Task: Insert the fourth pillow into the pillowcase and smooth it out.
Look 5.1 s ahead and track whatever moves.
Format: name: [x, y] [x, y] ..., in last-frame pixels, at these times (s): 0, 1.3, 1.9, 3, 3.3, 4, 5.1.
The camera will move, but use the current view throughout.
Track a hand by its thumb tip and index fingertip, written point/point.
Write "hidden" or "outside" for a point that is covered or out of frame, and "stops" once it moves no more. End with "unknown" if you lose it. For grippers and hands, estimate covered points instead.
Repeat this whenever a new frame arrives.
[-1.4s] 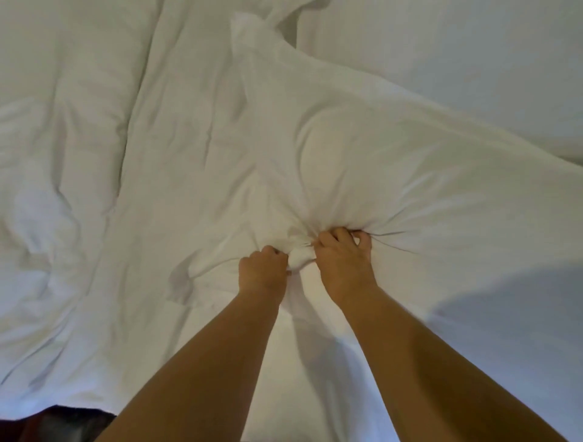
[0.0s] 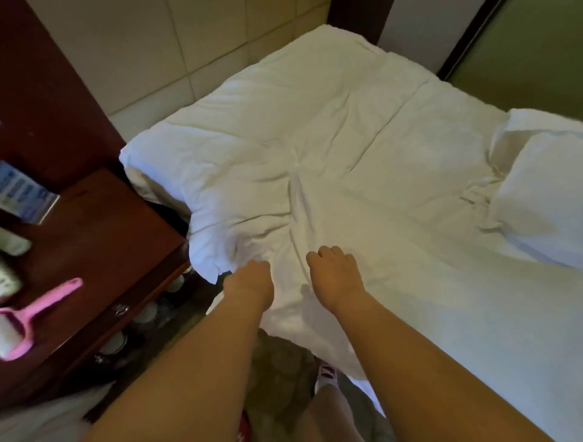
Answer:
white pillow in pillowcase: [428, 305] [342, 290] [376, 76] [299, 153] [297, 145] [333, 9] [313, 42]
left hand: [264, 278]/[263, 268] [356, 171]/[352, 184] unknown
right hand: [321, 267]/[313, 263] [359, 161]/[357, 165] outside outside outside outside outside

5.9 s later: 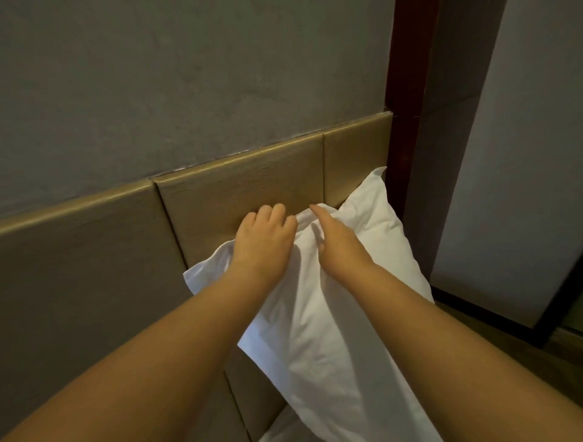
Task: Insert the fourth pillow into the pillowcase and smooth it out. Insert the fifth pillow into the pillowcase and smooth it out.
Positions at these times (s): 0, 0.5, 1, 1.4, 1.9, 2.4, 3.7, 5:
white pillow in pillowcase: [342, 328] [358, 328] stops
left hand: [285, 235]/[290, 222] outside unknown
right hand: [320, 236]/[310, 203] outside unknown

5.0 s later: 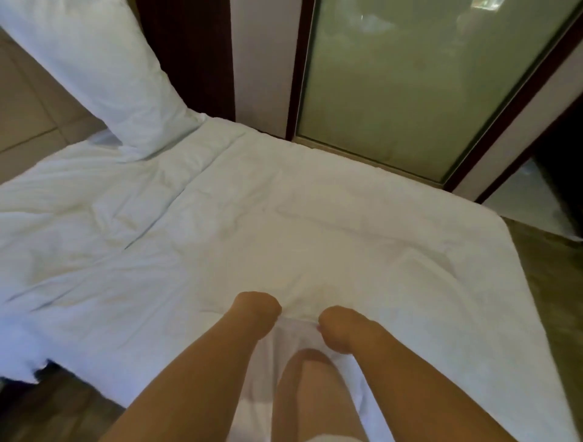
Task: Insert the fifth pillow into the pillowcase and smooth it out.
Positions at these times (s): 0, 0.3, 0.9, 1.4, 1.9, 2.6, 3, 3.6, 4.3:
white pillow in pillowcase: [337, 278] [299, 294] [267, 330] [272, 351] [278, 356] [240, 184] [46, 137] outside outside
left hand: [268, 318]/[271, 315] [227, 362]/[233, 356] [193, 297]/[186, 296] [226, 310]/[204, 299] [229, 302]/[217, 315] [174, 51]/[156, 68] outside outside outside
right hand: [325, 329]/[326, 332] [279, 355]/[281, 357] [231, 256]/[230, 261] [233, 296]/[218, 280] [240, 282]/[242, 286] [234, 64]/[232, 69] outside outside/[11, 134] outside

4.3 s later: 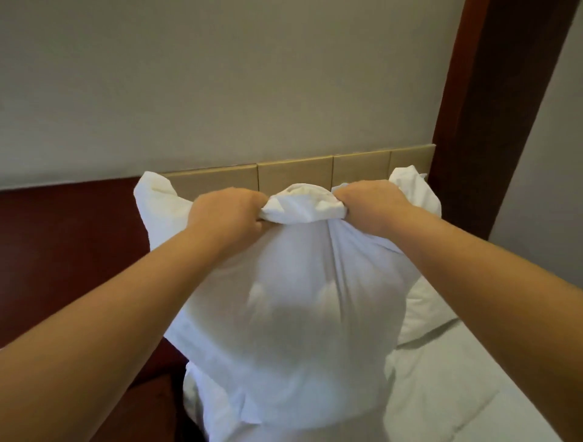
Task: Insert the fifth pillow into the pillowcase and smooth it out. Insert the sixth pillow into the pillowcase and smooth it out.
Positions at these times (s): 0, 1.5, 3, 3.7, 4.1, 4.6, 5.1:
white pillow in pillowcase: [291, 305] [278, 265] [267, 251] [262, 267] [254, 280] [254, 280] [258, 311]
left hand: [275, 211]/[262, 213] [288, 214]/[283, 207] [224, 205]/[224, 204] [210, 237]/[204, 231] [215, 296]/[216, 290] [210, 407]/[211, 398] [230, 403]/[229, 383]
right hand: [343, 203]/[337, 210] [302, 217]/[296, 205] [230, 203]/[232, 202] [212, 231]/[212, 227] [219, 292]/[222, 293] [221, 396]/[219, 390] [234, 410]/[226, 384]

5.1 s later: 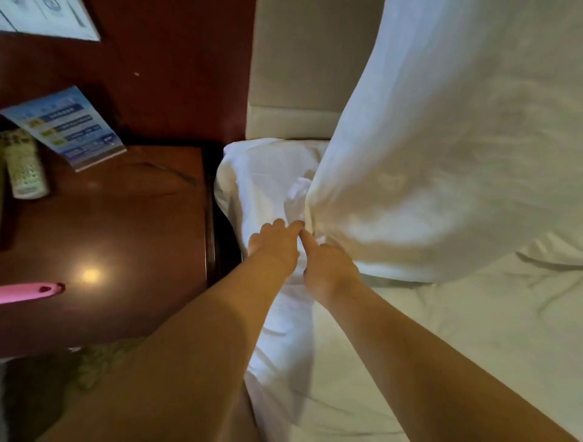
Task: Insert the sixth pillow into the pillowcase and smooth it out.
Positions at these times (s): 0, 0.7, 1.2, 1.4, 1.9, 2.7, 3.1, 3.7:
white pillow in pillowcase: [460, 137] [453, 110] [400, 180] [433, 193] [561, 171] [507, 154] [480, 135] [453, 142]
left hand: [298, 245]/[300, 214] [278, 250]/[277, 222] [301, 221]/[302, 215] [287, 242]/[288, 240] [352, 279]/[354, 268] [486, 266]/[488, 255] [471, 247]/[476, 221] [475, 263]/[473, 255]
right hand: [308, 265]/[300, 220] [292, 249]/[290, 207] [298, 243]/[296, 237] [305, 259]/[299, 256] [376, 296]/[363, 287] [486, 242]/[480, 230] [469, 246]/[464, 238] [502, 250]/[493, 237]

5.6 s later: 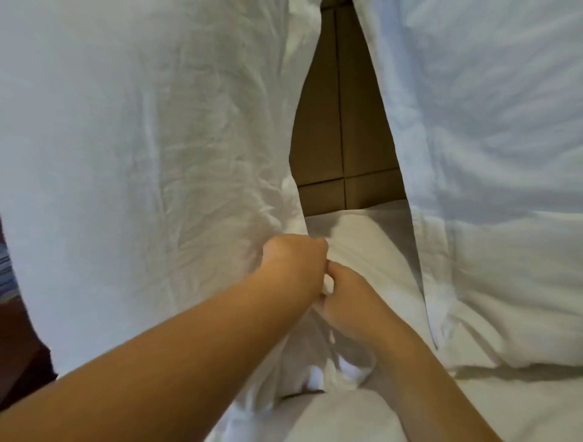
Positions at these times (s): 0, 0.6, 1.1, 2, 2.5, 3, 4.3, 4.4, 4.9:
white pillow in pillowcase: [155, 173] [173, 162] [107, 54] [157, 80] [143, 74] [152, 88] [81, 119] [73, 116] [79, 98]
left hand: [304, 267]/[310, 243] [357, 272]/[362, 247] [235, 120]/[236, 121] outside outside outside outside outside [12, 125]/[26, 124]
right hand: [304, 290]/[307, 269] [351, 294]/[349, 300] [262, 126]/[257, 95] outside outside outside outside outside outside

